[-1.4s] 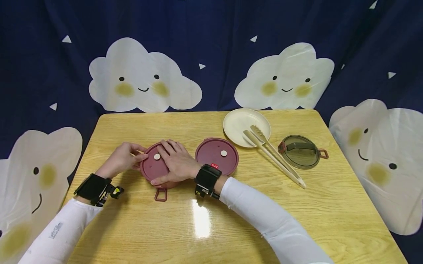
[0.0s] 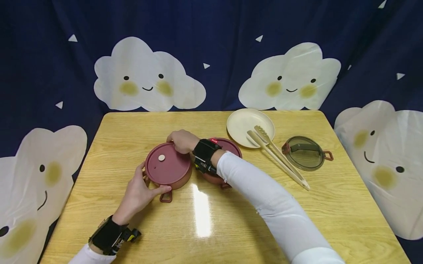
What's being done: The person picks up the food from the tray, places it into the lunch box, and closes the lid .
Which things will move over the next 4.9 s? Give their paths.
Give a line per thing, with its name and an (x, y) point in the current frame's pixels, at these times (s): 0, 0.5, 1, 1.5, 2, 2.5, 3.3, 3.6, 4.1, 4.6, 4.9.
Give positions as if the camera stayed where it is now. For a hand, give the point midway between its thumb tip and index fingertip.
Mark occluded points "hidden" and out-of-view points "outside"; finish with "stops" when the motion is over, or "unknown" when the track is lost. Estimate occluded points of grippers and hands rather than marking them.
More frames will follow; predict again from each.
maroon lidded lunch box tier: (169, 166) (169, 164) (168, 158) (177, 151) (202, 149) (219, 151) stops
maroon lidded lunch box tier: (228, 150) (228, 150) (228, 150) (228, 150) (228, 150) (228, 150) (228, 150) (228, 150) (228, 150) (228, 150) (219, 177)
left hand: (159, 173) (159, 172) (157, 166) (166, 158) (190, 153) (204, 151) (204, 146) stops
right hand: (173, 145) (174, 142) (174, 135) (187, 129) (214, 128) (235, 135) (242, 141) (243, 138) (241, 139) (241, 148) (239, 144)

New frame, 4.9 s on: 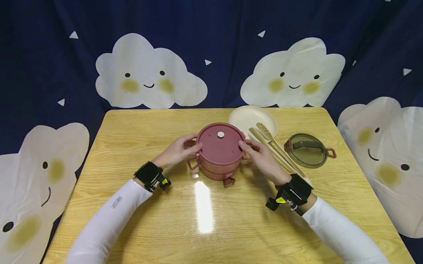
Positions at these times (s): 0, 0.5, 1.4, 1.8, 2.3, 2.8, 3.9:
maroon lidded lunch box tier: (221, 147) (215, 147) (211, 148) stops
maroon lidded lunch box tier: (220, 175) (216, 174) (213, 176) (212, 178) stops
left hand: (205, 141) (201, 145) (198, 158) (196, 165) (186, 154) (191, 157) (190, 160)
right hand: (241, 142) (235, 136) (223, 130) (221, 129) (211, 128) (209, 129) (226, 135)

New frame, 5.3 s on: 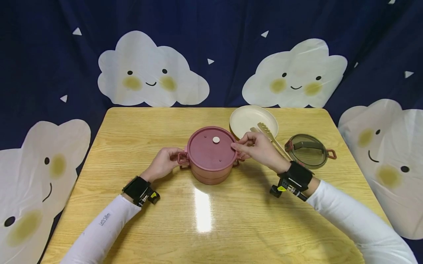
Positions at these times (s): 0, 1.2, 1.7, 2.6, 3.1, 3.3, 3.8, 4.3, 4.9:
left hand: (189, 159) (188, 158) (190, 158) (191, 159) (190, 161) (191, 162) (192, 163) (183, 150) (191, 155)
right hand: (236, 147) (239, 157) (236, 161) (237, 162) (236, 160) (235, 160) (235, 160) (247, 143) (235, 150)

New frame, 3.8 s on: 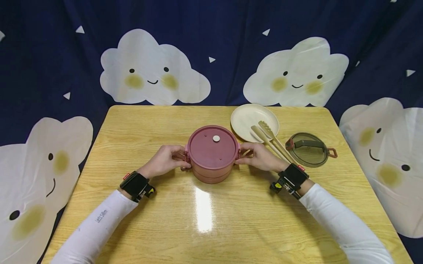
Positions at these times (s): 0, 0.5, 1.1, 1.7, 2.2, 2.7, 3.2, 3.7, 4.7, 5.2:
left hand: (193, 160) (184, 148) (192, 152) (193, 153) (195, 152) (195, 151) (188, 148) (183, 151) (192, 149) (193, 149)
right hand: (236, 158) (248, 141) (236, 148) (235, 150) (235, 150) (233, 149) (235, 148) (237, 147) (236, 148) (245, 146)

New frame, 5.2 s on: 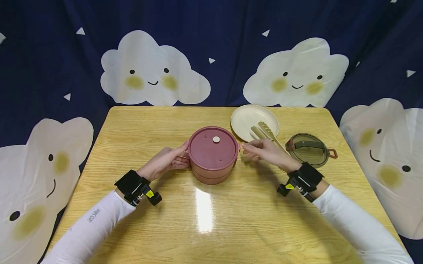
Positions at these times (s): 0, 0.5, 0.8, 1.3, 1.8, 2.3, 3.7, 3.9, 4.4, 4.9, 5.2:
maroon lidded lunch box tier: (213, 152) (213, 151) (213, 151) (213, 152) (213, 152) (213, 152) (213, 152) (212, 152) (207, 159) (212, 164) (212, 165)
smoky transparent lid with handle and clips: (309, 150) (309, 150) (309, 150) (308, 151) (308, 151) (317, 141) (264, 134) (251, 138) (226, 144) (214, 145) (212, 146)
right hand: (245, 146) (283, 135) (298, 132) (301, 143) (302, 145) (311, 136) (254, 134) (240, 138) (213, 143) (202, 143) (198, 143)

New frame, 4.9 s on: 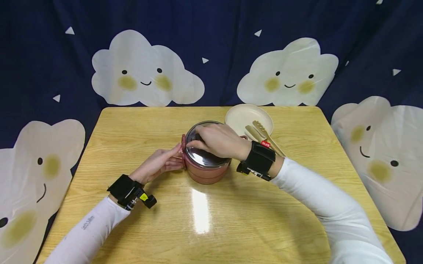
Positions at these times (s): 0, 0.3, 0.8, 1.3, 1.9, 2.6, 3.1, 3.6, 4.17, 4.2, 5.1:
left hand: (185, 151) (185, 151) (185, 151) (183, 149) (184, 141) (185, 143) (183, 143) (178, 147) (181, 151) stops
right hand: (196, 143) (193, 143) (193, 143) (194, 145) (213, 140) (235, 147) stops

